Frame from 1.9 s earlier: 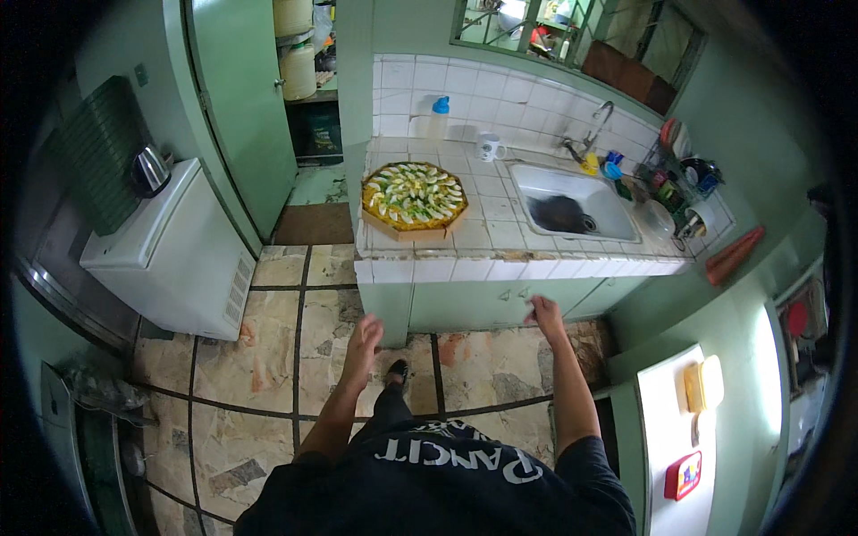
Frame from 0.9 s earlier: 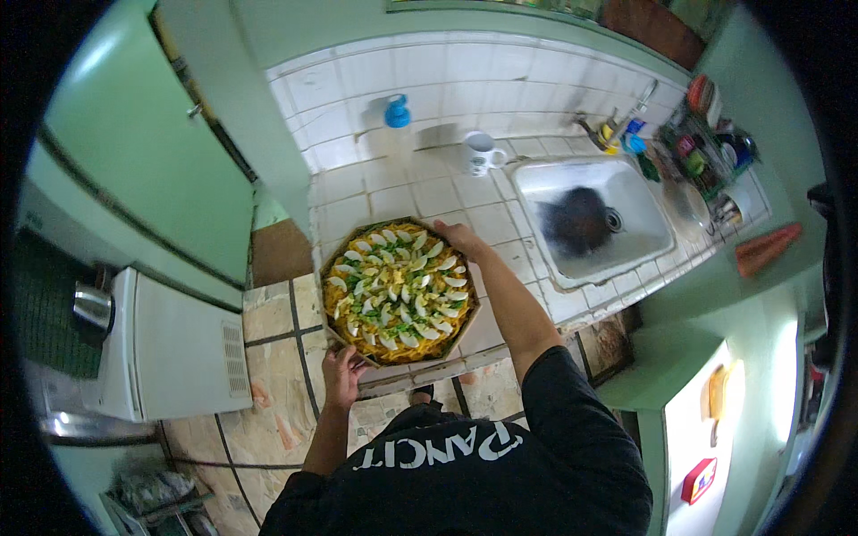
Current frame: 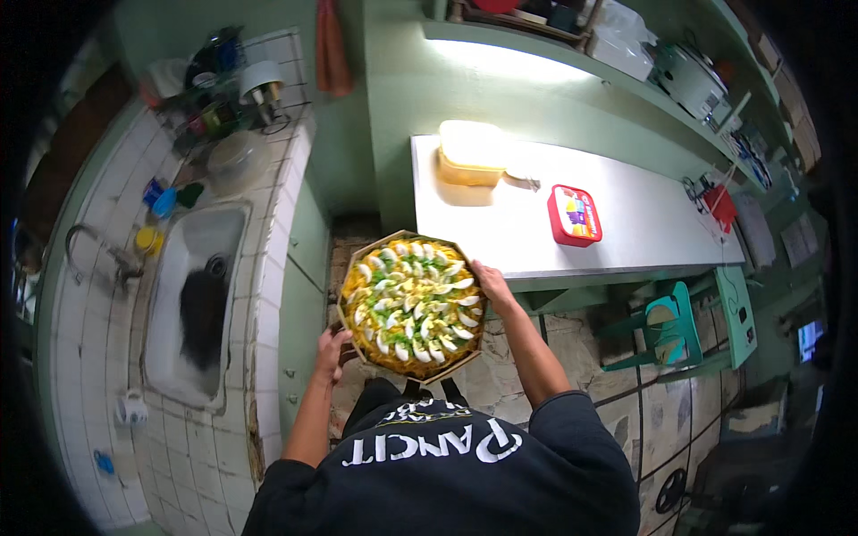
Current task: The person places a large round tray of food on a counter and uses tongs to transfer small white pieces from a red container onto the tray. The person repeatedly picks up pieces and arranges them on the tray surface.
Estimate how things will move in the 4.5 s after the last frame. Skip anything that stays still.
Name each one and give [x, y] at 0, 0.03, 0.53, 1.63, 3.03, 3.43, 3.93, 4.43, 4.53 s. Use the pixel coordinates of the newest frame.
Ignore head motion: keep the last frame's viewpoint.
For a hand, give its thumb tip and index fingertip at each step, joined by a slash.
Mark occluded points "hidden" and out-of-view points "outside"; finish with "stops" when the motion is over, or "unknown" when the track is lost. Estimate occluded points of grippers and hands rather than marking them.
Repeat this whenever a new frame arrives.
octagonal tray of noodles with egg slices: [413, 306] [424, 296] [485, 222] [481, 231] stops
metal tongs: [523, 182] [523, 182] [523, 182] [523, 182] [508, 155] [490, 150] stops
pale yellow plastic lid: [473, 142] [473, 142] [473, 142] [479, 145] [468, 116] stops
left hand: [345, 333]/[346, 323] [358, 314]/[359, 306] [439, 193]/[440, 196] [467, 162]/[475, 144] [446, 132]/[441, 129] [406, 158]/[402, 156] [343, 275]/[341, 279] [361, 256]/[363, 259] [359, 261]/[360, 265]
right hand: [468, 259]/[459, 271] [483, 254]/[474, 265] [538, 209]/[528, 220] [563, 207]/[572, 195] [513, 143]/[517, 146] [493, 138]/[497, 141] [495, 137]/[501, 140] [496, 144]/[499, 150] [501, 143]/[503, 148]

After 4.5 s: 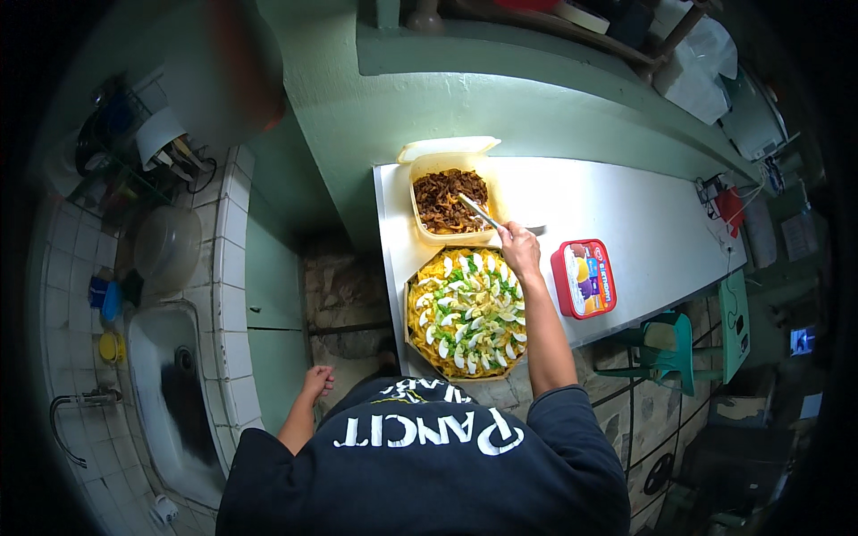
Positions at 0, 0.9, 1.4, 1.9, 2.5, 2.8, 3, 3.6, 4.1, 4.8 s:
metal tongs: [481, 212] [530, 238] [484, 181] [491, 187] [507, 189] [494, 279] [480, 293] [503, 230] [465, 288] [460, 283]
left hand: [329, 369]/[331, 370] [339, 367]/[342, 366] [319, 387]/[322, 388] [327, 375]/[329, 376] [325, 388]/[328, 387] [328, 386]/[330, 386] [335, 370]/[338, 370] [323, 386]/[326, 386] [320, 372]/[323, 373] [318, 351]/[322, 352]
right hand: [502, 227]/[504, 229] [547, 267]/[546, 262] [497, 189]/[502, 193] [511, 199]/[514, 201] [527, 206]/[530, 205] [523, 296]/[522, 293] [506, 307]/[506, 303] [527, 259]/[528, 255] [491, 304]/[495, 304] [481, 300]/[488, 300]

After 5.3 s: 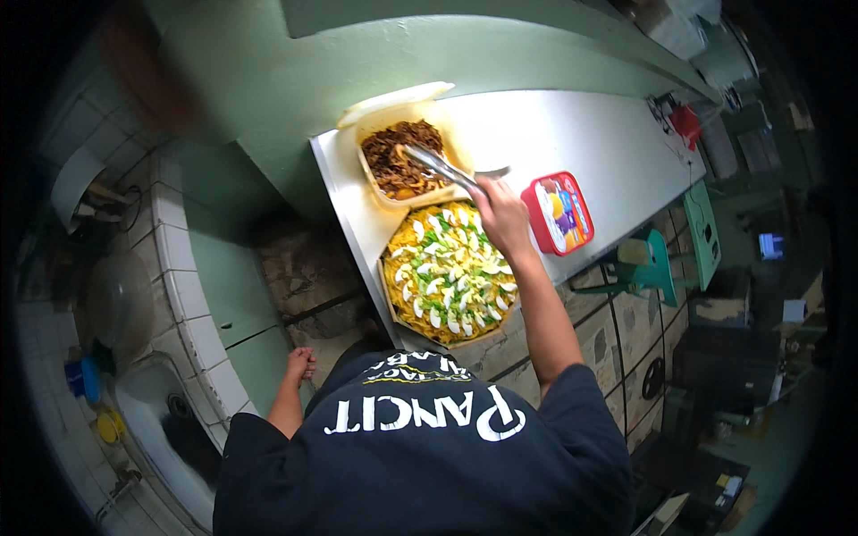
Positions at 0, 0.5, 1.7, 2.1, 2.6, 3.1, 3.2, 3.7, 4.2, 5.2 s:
metal tongs: [441, 166] [562, 224] [663, 236] [600, 234] [580, 250] [559, 244] [555, 242] [470, 273] [495, 258] [486, 201]
red container of shrimp: [555, 217] [555, 217] [552, 228] [543, 232] stops
red lid with printed label: [563, 212] [563, 212] [598, 213] [582, 214] stops
left hand: [309, 350]/[312, 350] [345, 318]/[351, 319] [563, 260]/[555, 256] [564, 317]/[561, 328] [400, 408]/[399, 411] [349, 375]/[350, 372] [342, 368]/[343, 365] [321, 385]/[322, 383] [324, 379]/[325, 377] [335, 377]/[335, 377]
right hand: [476, 191]/[480, 185] [570, 245]/[575, 239] [640, 238]/[635, 233] [610, 256]/[611, 247] [597, 265]/[598, 255] [574, 262]/[577, 256] [571, 258]/[573, 253] [500, 291]/[501, 281] [515, 286]/[517, 274] [514, 226]/[515, 216]

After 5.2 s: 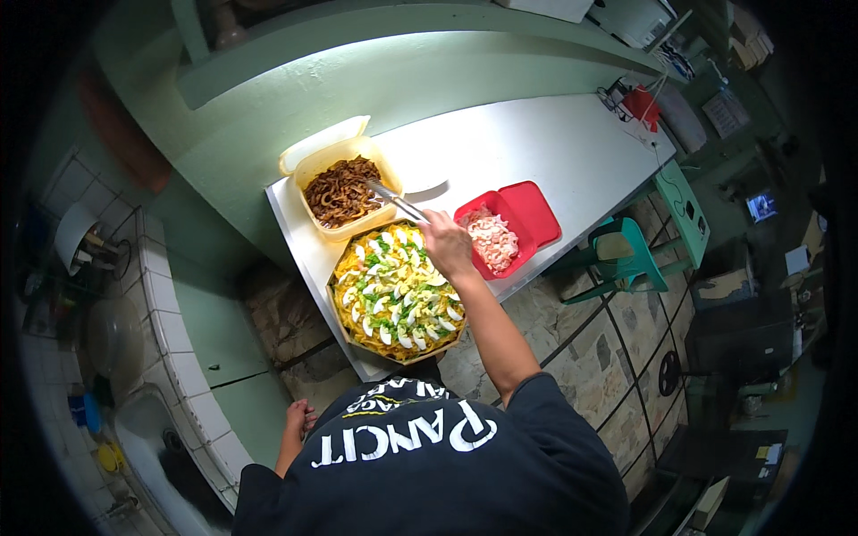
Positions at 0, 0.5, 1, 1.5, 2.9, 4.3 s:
metal tongs: [398, 202] [499, 215] [437, 246] [533, 228] [509, 278] [406, 321]
left hand: [305, 397]/[307, 397] [300, 386]/[302, 385] [304, 386]/[306, 386] [297, 389]/[300, 389] [306, 379]/[308, 380] [300, 404]/[303, 403]
right hand: [429, 222]/[431, 213] [516, 231]/[521, 229] [464, 262]/[464, 259] [546, 246]/[548, 246] [525, 295]/[529, 286] [439, 325]/[434, 312]

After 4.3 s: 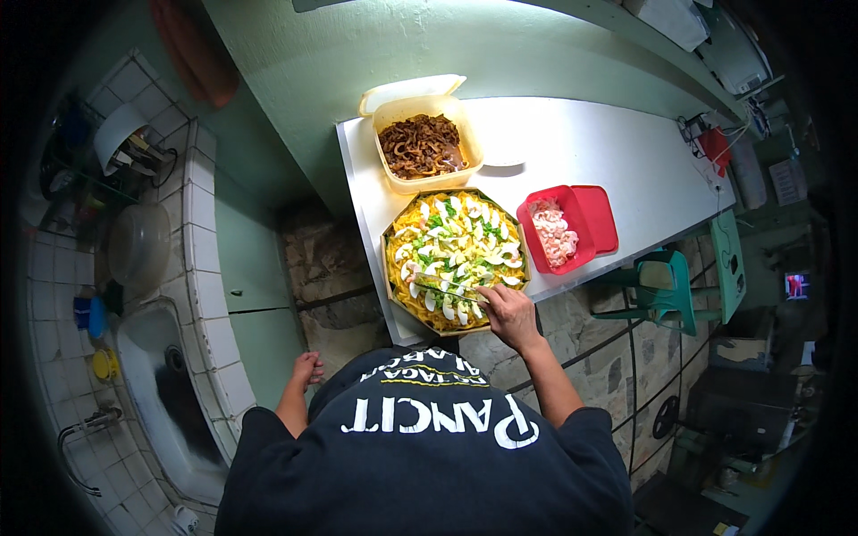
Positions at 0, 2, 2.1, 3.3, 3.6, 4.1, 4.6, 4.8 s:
metal tongs: [450, 292] [482, 303] [476, 305] [581, 249] [556, 228] [527, 297] [525, 321] [583, 274]
left hand: [316, 353]/[319, 353] [318, 340]/[320, 341] [318, 339]/[320, 340] [324, 337]/[326, 338] [325, 326]/[328, 327] [320, 346]/[321, 346] [334, 319]/[336, 320] [328, 328]/[330, 329]
right hand: [482, 303]/[482, 290] [516, 318]/[516, 312] [511, 319]/[511, 312] [594, 263]/[597, 261] [571, 243]/[572, 243] [552, 325]/[557, 312] [543, 343]/[549, 331] [591, 303]/[594, 298]

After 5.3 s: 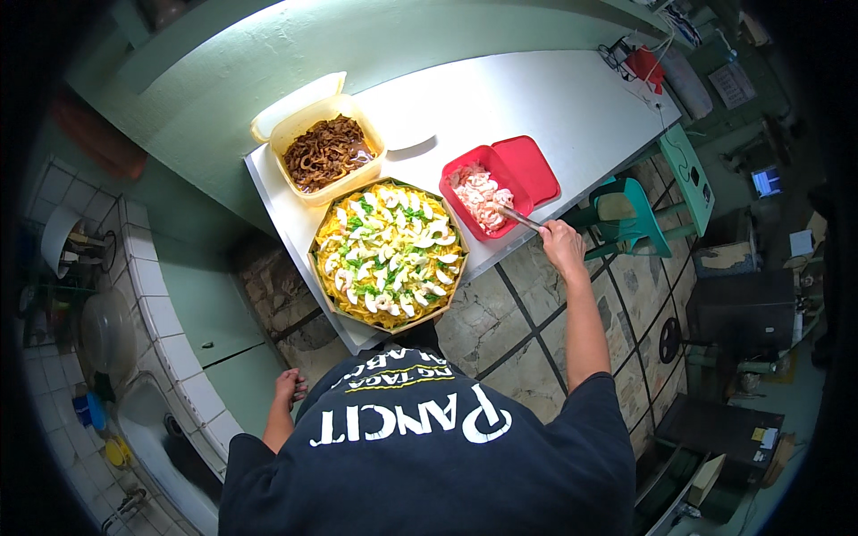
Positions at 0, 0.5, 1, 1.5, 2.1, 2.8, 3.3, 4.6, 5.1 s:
metal tongs: [517, 217] [514, 211] [473, 236] [465, 231] [520, 217] [527, 217] [470, 259] [428, 238] [467, 206]
right hand: [542, 228]/[547, 229] [538, 219]/[544, 222] [502, 245]/[504, 240] [497, 244]/[497, 242] [541, 222]/[547, 224] [549, 224]/[553, 227] [502, 271]/[503, 267] [467, 258]/[468, 248] [494, 235]/[498, 225]

